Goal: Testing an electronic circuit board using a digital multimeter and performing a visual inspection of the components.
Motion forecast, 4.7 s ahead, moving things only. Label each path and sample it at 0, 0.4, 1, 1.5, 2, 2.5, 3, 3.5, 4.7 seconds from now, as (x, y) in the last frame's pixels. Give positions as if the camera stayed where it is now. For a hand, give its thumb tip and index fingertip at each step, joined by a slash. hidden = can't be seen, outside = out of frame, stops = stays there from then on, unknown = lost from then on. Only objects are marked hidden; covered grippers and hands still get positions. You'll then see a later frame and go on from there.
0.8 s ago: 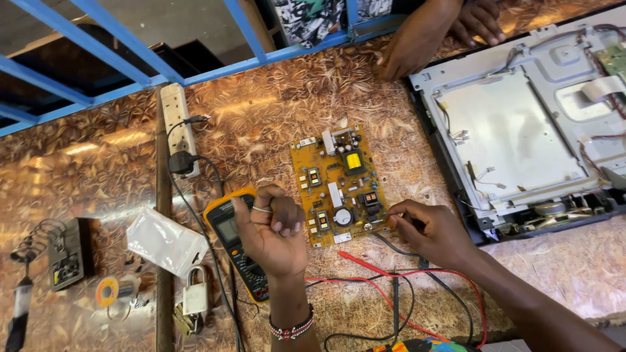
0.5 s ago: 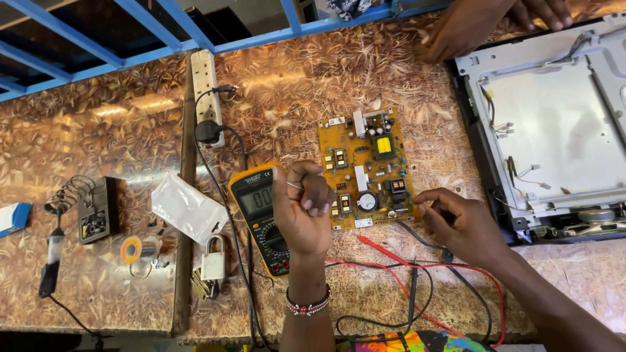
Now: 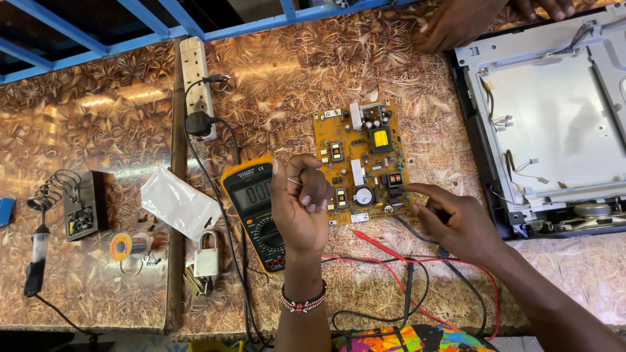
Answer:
left hand: (275, 165)/(317, 162) (281, 165)/(319, 162) (286, 166)/(324, 165) (283, 167)/(321, 164) (286, 166)/(325, 163) stops
right hand: (418, 210)/(405, 189) (422, 203)/(419, 170) (433, 193)/(424, 171) (426, 200)/(415, 190) stops

